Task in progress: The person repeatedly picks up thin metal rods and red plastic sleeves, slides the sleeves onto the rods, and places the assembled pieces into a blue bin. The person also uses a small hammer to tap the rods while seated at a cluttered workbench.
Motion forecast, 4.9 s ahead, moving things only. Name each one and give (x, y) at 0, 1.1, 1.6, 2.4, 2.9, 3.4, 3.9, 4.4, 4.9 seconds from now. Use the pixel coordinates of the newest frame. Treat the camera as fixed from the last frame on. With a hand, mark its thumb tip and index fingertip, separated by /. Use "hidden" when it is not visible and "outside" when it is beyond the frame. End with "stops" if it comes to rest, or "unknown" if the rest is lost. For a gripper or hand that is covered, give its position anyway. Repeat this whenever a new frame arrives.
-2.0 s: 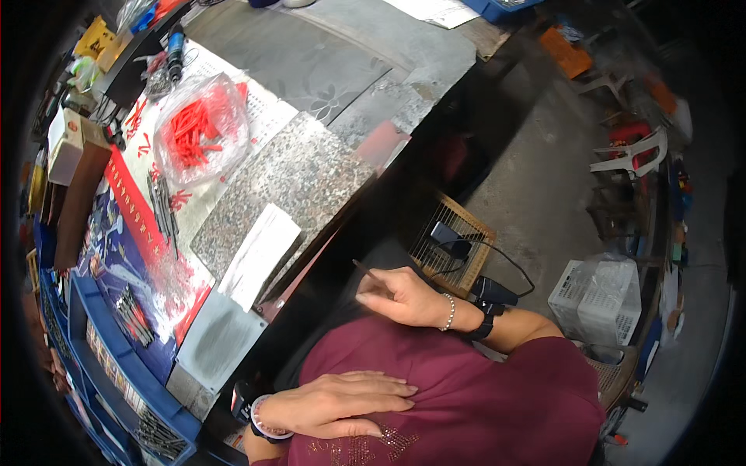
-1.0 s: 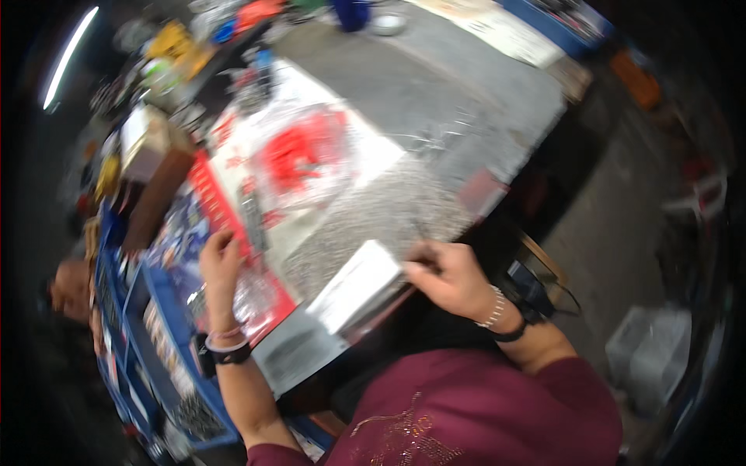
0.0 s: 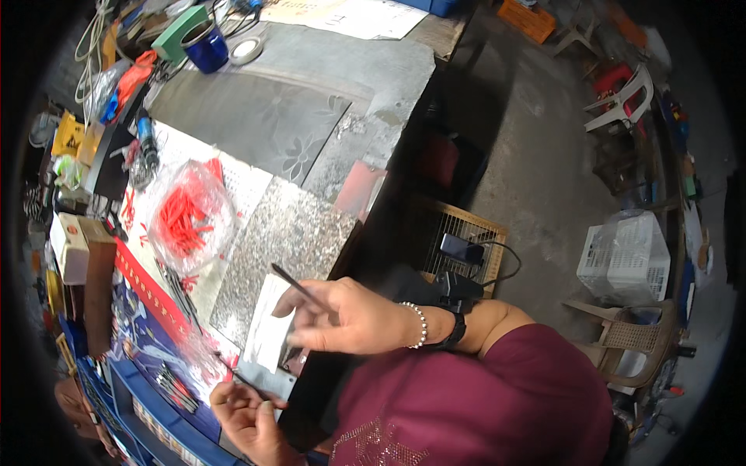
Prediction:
black-and-red handled screwdriver: (317, 303) (233, 205) (197, 210) (312, 350) (329, 370) (342, 395) (349, 386) (335, 311) (298, 341)
thin dark metal rod: (240, 377) (289, 412) (302, 414) (316, 395) (312, 398) (307, 400) (317, 399) (309, 376) (280, 336)
red plastic sleeve: hidden hidden hidden (302, 374) (303, 390) (302, 397) (315, 396) (305, 382) (280, 337)
left hand: (262, 399)/(225, 375) (270, 416)/(257, 403) (282, 418)/(274, 405) (282, 395)/(289, 377) (287, 399)/(290, 380) (285, 399)/(289, 381) (290, 397)/(299, 383) (299, 394)/(289, 390) (282, 349)/(272, 350)
right hand: (295, 341)/(283, 317) (216, 224)/(218, 212) (217, 217)/(211, 205) (301, 376)/(301, 369) (311, 386)/(305, 383) (319, 393)/(303, 394) (335, 398)/(309, 393) (319, 314)/(310, 316) (298, 342)/(288, 319)

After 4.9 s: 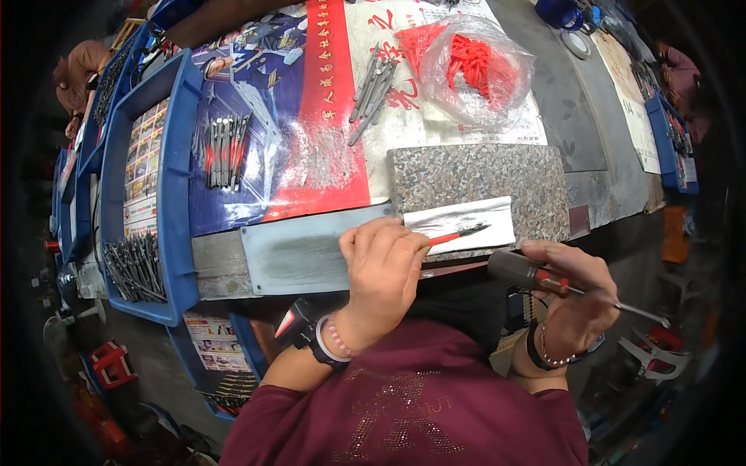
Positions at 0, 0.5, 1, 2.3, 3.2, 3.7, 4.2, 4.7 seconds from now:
black-and-red handled screwdriver: (567, 288) (517, 247) (515, 304) (549, 244) (554, 275) (556, 275) (508, 272) (496, 274)
thin dark metal rod: (443, 239) (435, 240) (436, 240) (442, 239) (444, 238) (440, 240) (448, 286) (442, 292)
red plastic sleeve: (442, 239) (433, 241) (436, 240) (440, 240) (441, 239) (436, 242) (449, 285) (440, 293)
left hand: (420, 247)/(422, 240) (404, 251)/(405, 241) (404, 253)/(406, 242) (405, 254)/(403, 244) (405, 250)/(405, 243) (397, 255)/(395, 249) (420, 306)/(417, 288) (417, 301)/(428, 290)
right hand: (614, 300)/(549, 259) (486, 235)/(468, 238) (483, 275)/(461, 232) (571, 239)/(521, 215) (508, 247)/(507, 206) (573, 249)/(554, 238) (487, 267)/(471, 268) (466, 279)/(450, 272)

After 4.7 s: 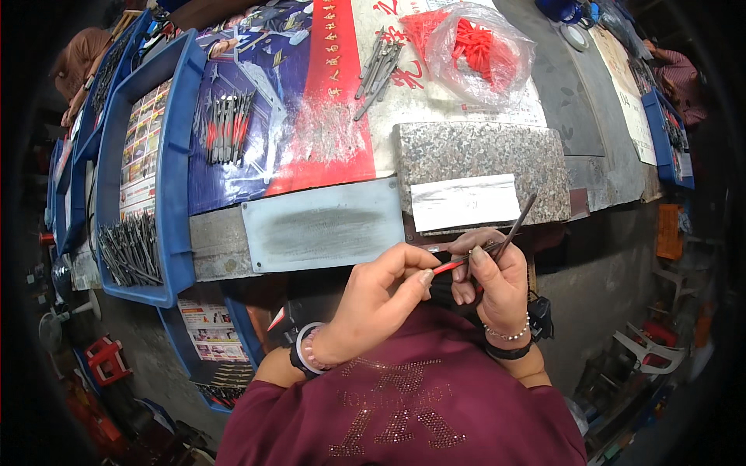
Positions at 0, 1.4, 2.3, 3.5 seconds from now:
black-and-red handled screwdriver: (502, 247) (462, 247) hidden (499, 282)
left hand: (424, 275)/(434, 265) (440, 277)/(435, 238) (447, 287)/(457, 256) (453, 289)/(462, 245)
right hand: (473, 252)/(456, 245) (454, 254)/(467, 262) (457, 266)/(465, 259) (464, 264)/(468, 261)

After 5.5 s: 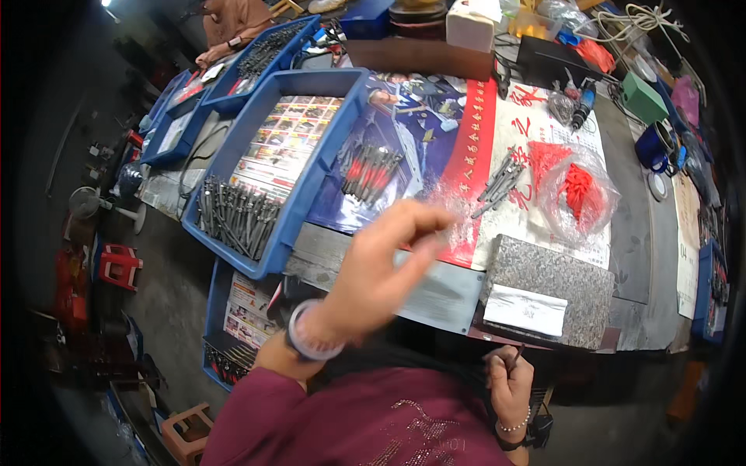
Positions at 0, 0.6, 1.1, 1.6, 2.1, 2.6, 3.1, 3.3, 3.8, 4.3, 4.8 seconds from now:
black-and-red handled screwdriver: (513, 361) (496, 366) (477, 365) (537, 371) (637, 288) (556, 183) (565, 178) (580, 178) (527, 346) (529, 346) (524, 350)
thin dark metal rod: hidden hidden (491, 208) (481, 190) (450, 315) (423, 337) (426, 335) (423, 333) (444, 339) (470, 346) (463, 344)
red plastic sleeve: hidden hidden hidden hidden hidden hidden hidden (578, 190) (489, 337) (492, 353) (482, 342)
left hand: (427, 252)/(440, 230) outside (489, 212)/(487, 202) (479, 204)/(470, 202) (437, 312)/(437, 297) (416, 335)/(423, 326) (417, 331)/(430, 322) (418, 330)/(429, 323) (449, 324)/(457, 319) (479, 333)/(489, 326) (472, 323)/(480, 324)
right hand: (490, 359)/(487, 361) (476, 363)/(475, 365) (461, 363)/(468, 358) (522, 363)/(524, 362) (617, 273)/(616, 273) (550, 204)/(560, 202) (562, 201)/(566, 200) (573, 197)/(579, 194) (497, 344)/(498, 314) (499, 349)/(495, 321) (493, 343)/(491, 328)

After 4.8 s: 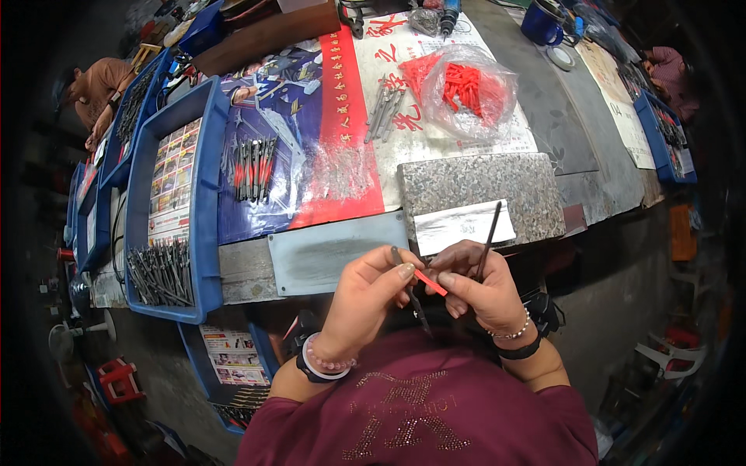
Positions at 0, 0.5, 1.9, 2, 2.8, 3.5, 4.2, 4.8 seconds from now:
black-and-red handled screwdriver: (480, 270) (477, 282) (482, 304) (481, 306) (481, 328) (500, 332) (534, 257) (470, 236)
thin dark metal rod: (411, 292) (426, 312) (432, 292) (432, 292) (446, 282) (467, 289) (458, 240) (430, 238)
red plastic sleeve: (430, 282) (446, 284) (431, 277) (432, 278) (447, 277) (469, 289) (457, 239) (449, 239)
left hand: (408, 268)/(418, 265) (415, 275)/(428, 271) (409, 263)/(427, 253) (411, 264)/(428, 254) (435, 266)/(446, 261) (449, 286)/(454, 279) (436, 245)/(438, 237) (419, 242)/(419, 233)
right hand: (442, 278)/(433, 263) (436, 290)/(430, 276) (445, 291)/(438, 271) (445, 291)/(438, 271) (457, 305)/(455, 278) (491, 296)/(487, 277) (489, 230)/(491, 224) (440, 228)/(433, 218)

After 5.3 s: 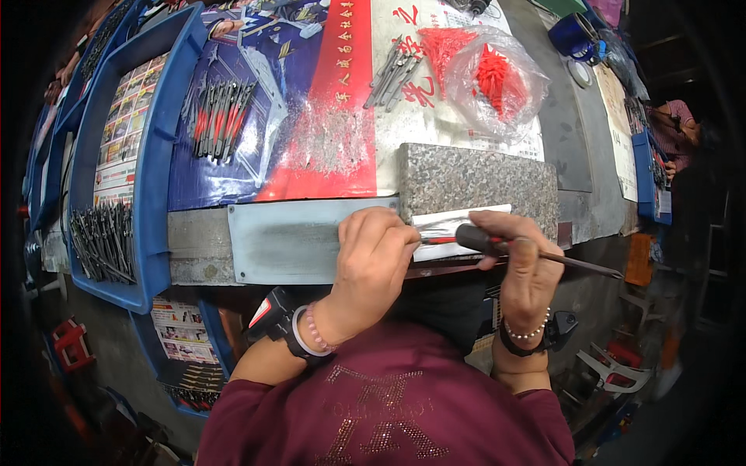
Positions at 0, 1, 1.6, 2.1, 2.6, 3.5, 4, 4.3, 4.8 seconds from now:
black-and-red handled screwdriver: (520, 249) (528, 285) (538, 251) (518, 281) (500, 281) (496, 280) hidden hidden hidden
thin dark metal rod: (442, 240) (434, 239) (449, 239) (461, 267) (461, 279) (450, 287) (463, 275) (453, 280) (460, 283)
red plastic sleeve: (439, 240) (433, 239) (448, 239) (455, 268) (455, 281) (440, 293) hidden hidden hidden
left hand: (410, 243)/(414, 236) (408, 241)/(411, 235) (408, 243)/(412, 236) (407, 276)/(412, 269) (412, 298)/(418, 294) (416, 300)/(443, 281) (435, 296)/(452, 272) (434, 300)/(438, 277) (443, 309)/(444, 268)
right hand: (516, 239)/(485, 228) (485, 246)/(468, 241) (551, 231)/(507, 226) (507, 274)/(492, 268) (489, 271)/(472, 257) (467, 277)/(459, 272) (450, 282)/(453, 284) (440, 291)/(453, 285) (456, 293)/(457, 290)

